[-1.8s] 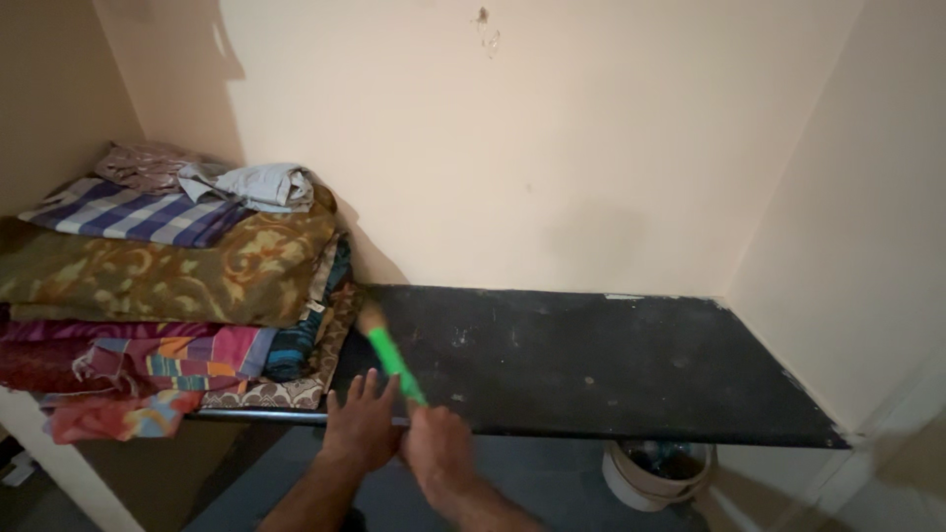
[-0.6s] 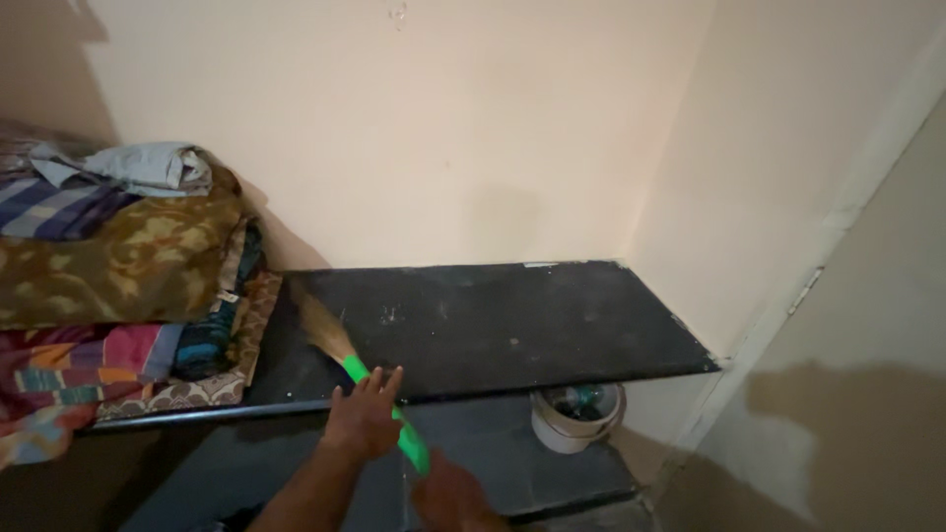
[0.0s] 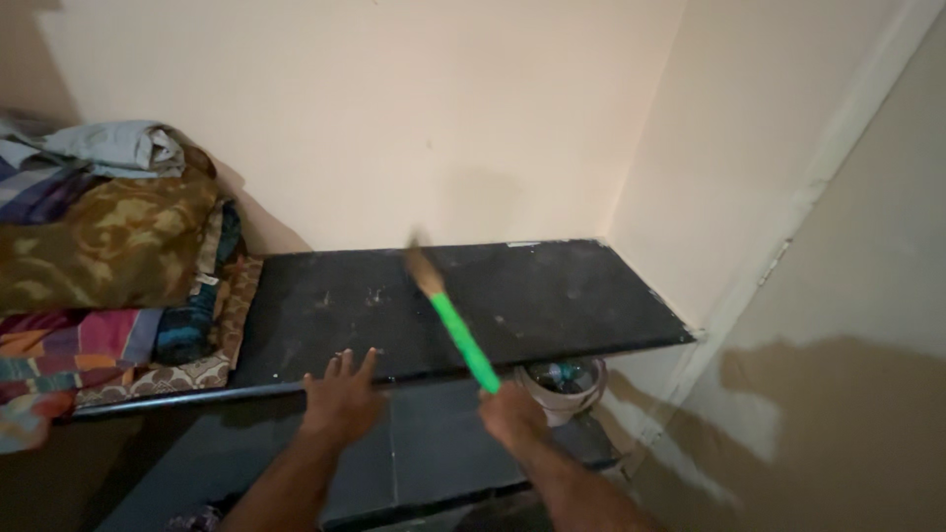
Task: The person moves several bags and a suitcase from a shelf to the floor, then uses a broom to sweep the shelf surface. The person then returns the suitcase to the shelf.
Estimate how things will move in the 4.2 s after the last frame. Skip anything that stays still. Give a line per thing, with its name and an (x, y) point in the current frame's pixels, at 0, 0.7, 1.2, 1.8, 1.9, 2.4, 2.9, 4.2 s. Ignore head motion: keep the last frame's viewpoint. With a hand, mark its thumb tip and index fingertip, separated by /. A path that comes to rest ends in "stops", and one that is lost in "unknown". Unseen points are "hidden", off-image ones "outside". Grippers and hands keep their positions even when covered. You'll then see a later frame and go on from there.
grass broom with green handle: (445, 309) (360, 338) (437, 332) (457, 349) (493, 349) (399, 354) (515, 341) (609, 325)
left hand: (388, 393)/(370, 349) (385, 402)/(405, 418) (449, 439)/(455, 446) (487, 457)/(485, 453) (497, 459)/(494, 453) (424, 423)/(413, 404) (392, 418)/(362, 394) (478, 367)/(458, 349)
right hand: (483, 394)/(497, 408) (394, 409)/(402, 426) (425, 424)/(435, 422) (454, 449)/(457, 456) (474, 447)/(477, 453) (461, 431)/(460, 408) (532, 419)/(537, 414) (620, 400)/(627, 388)

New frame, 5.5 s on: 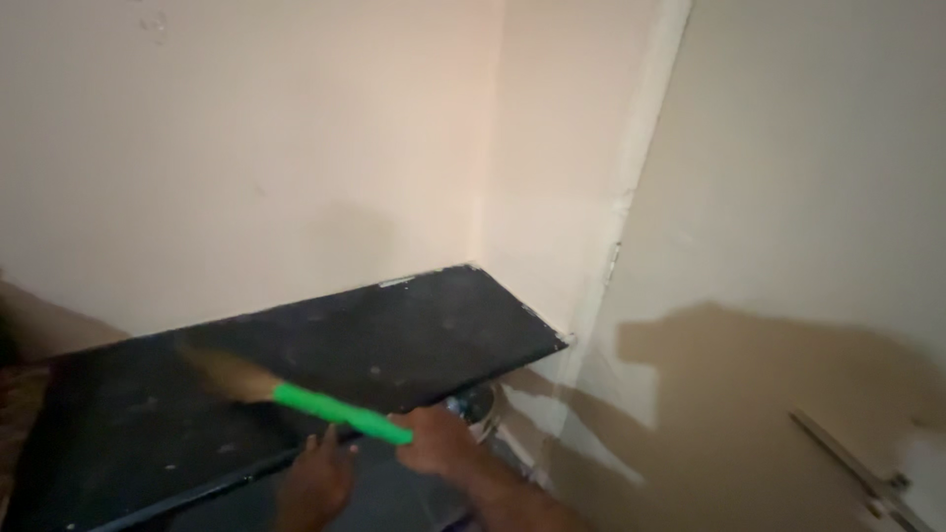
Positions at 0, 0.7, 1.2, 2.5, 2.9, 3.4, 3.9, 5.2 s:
grass broom with green handle: (290, 396) (517, 309) (437, 307) (546, 339) (559, 357) (416, 363) (465, 343) (355, 366)
left hand: (351, 450)/(327, 431) (342, 427)/(314, 416) (405, 400)/(382, 385) (463, 403)/(452, 388) (475, 418)/(451, 403) (448, 411)/(422, 402) (401, 427)/(382, 422) (354, 438)/(332, 435)
right hand: (404, 447)/(400, 429) (523, 373)/(536, 367) (482, 374)/(485, 353) (530, 427)/(555, 404) (523, 447)/(558, 442) (452, 455)/(460, 455) (496, 409)/(501, 398) (451, 471)/(445, 437)

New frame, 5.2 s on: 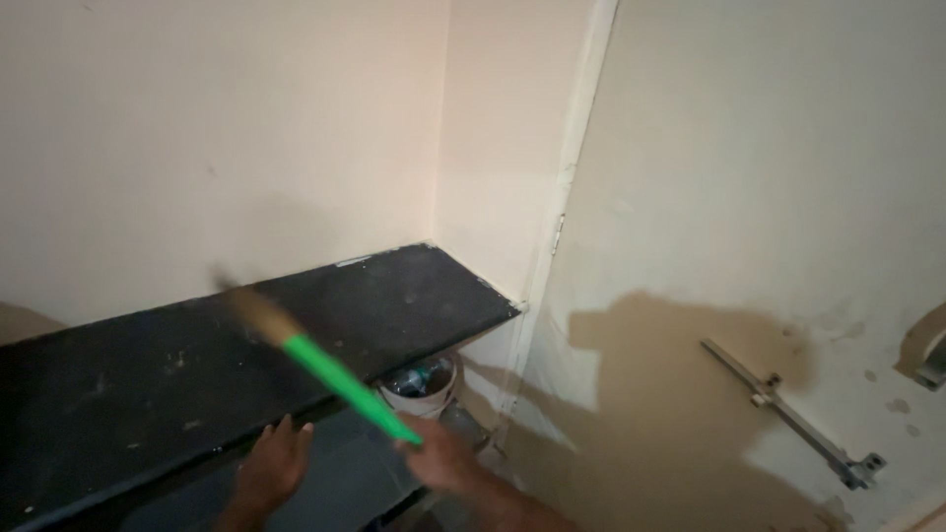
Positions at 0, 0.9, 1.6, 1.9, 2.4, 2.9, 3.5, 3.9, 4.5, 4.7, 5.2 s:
grass broom with green handle: (303, 352) (327, 377) (429, 343) (242, 383) (299, 363) (90, 426) (350, 347) (139, 460) (319, 398) (215, 451) (408, 379)
left hand: (306, 426)/(283, 426) (306, 445)/(292, 425) (299, 449)/(277, 435) (275, 460)/(257, 444) (207, 496)/(189, 492) (187, 501)/(173, 492) (176, 508)/(138, 499) (200, 508)/(172, 507) outside/(168, 530) outside/(221, 501) (293, 524)/(275, 474)
right hand: (403, 445)/(397, 415) (435, 494)/(435, 458) (490, 435)/(491, 407) (353, 473)/(350, 439) (321, 463)/(334, 429) (180, 485)/(181, 454) (354, 426)/(367, 406) outside/(238, 506) (368, 518)/(375, 476) outside (448, 488)/(459, 479)

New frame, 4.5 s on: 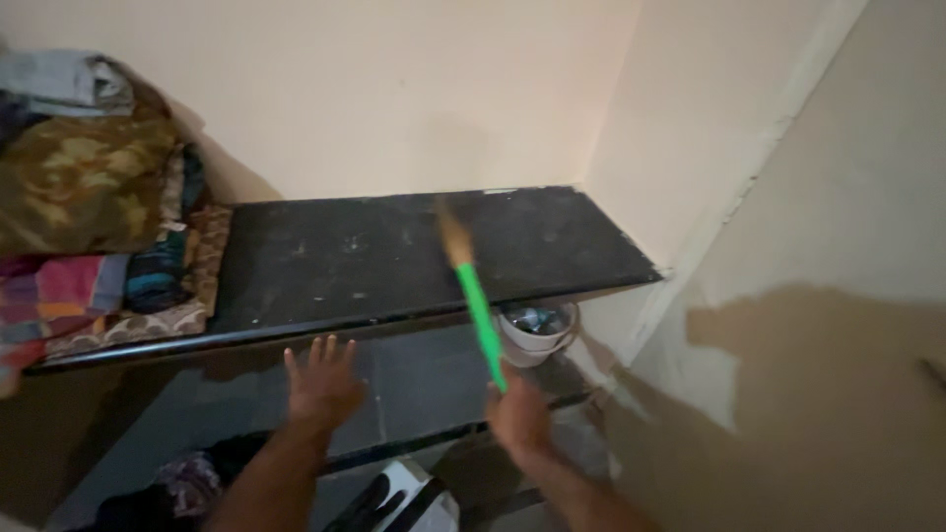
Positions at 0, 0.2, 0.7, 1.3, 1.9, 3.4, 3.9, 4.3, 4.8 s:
grass broom with green handle: (469, 278) (388, 293) (545, 285) (574, 279) (571, 274) (576, 239) (505, 229) (628, 253) (495, 252)
left hand: (365, 383)/(350, 340) (396, 375)/(385, 333) (433, 368)/(425, 327) (502, 348)/(502, 311) (509, 340)/(507, 304) (442, 324)/(438, 293) (467, 312)/(463, 280) (420, 329)/(417, 305) (428, 331)/(431, 304)
right hand: (490, 386)/(501, 356) (462, 417)/(457, 387) (562, 390)/(573, 387) (604, 387)/(613, 382) (607, 379)/(615, 356) (578, 312)/(588, 303) (546, 303)/(554, 287) (625, 322)/(639, 317) (516, 355)/(527, 345)

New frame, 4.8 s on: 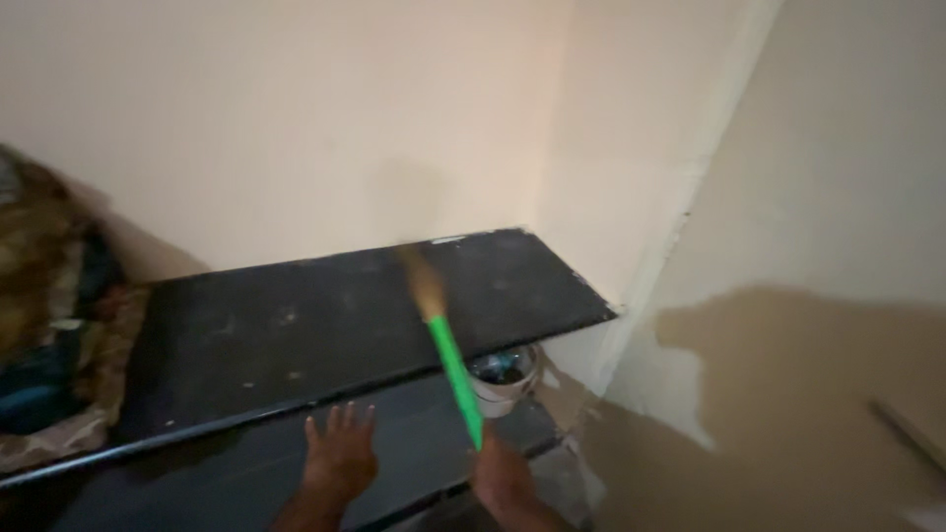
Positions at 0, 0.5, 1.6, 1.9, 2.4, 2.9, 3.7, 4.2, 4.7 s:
grass broom with green handle: (440, 331) (176, 438) (306, 503) (279, 510) outside outside outside outside outside
left hand: (366, 448)/(368, 409) (228, 531)/(220, 475) outside/(279, 503) outside outside outside outside outside outside
right hand: (475, 451)/(487, 434) outside (517, 435)/(489, 428) (471, 357)/(462, 362) (355, 366)/(355, 374) outside outside outside outside

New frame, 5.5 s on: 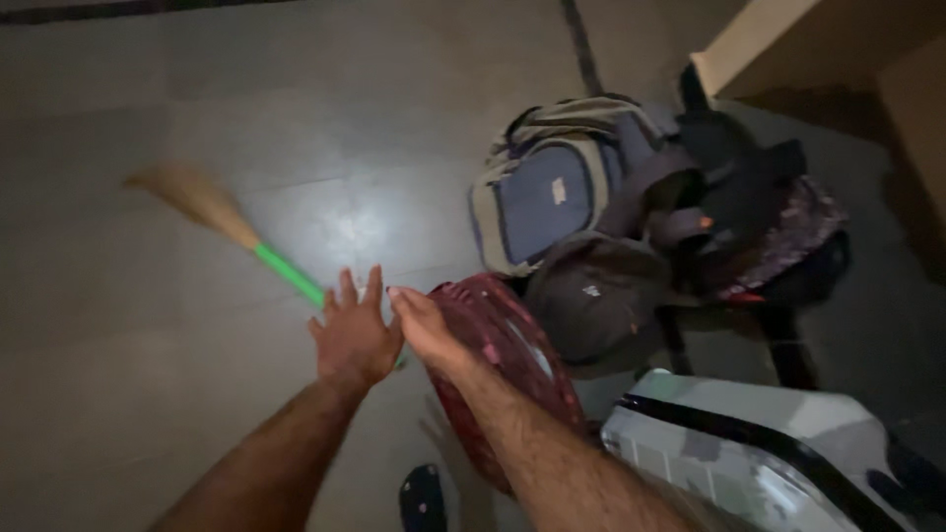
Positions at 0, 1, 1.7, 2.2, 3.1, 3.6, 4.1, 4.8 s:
white hard-shell suitcase with black trim: (746, 465) (746, 465) (703, 490) (694, 479) (700, 464) (663, 465) (777, 521) outside
left hand: (398, 311)/(369, 267) outside/(837, 467) outside/(937, 494) outside/(936, 481) outside/(941, 454) (853, 526)/(861, 512) outside unknown
right hand: (393, 294)/(386, 292) (842, 511)/(901, 466) outside outside outside outside outside unknown

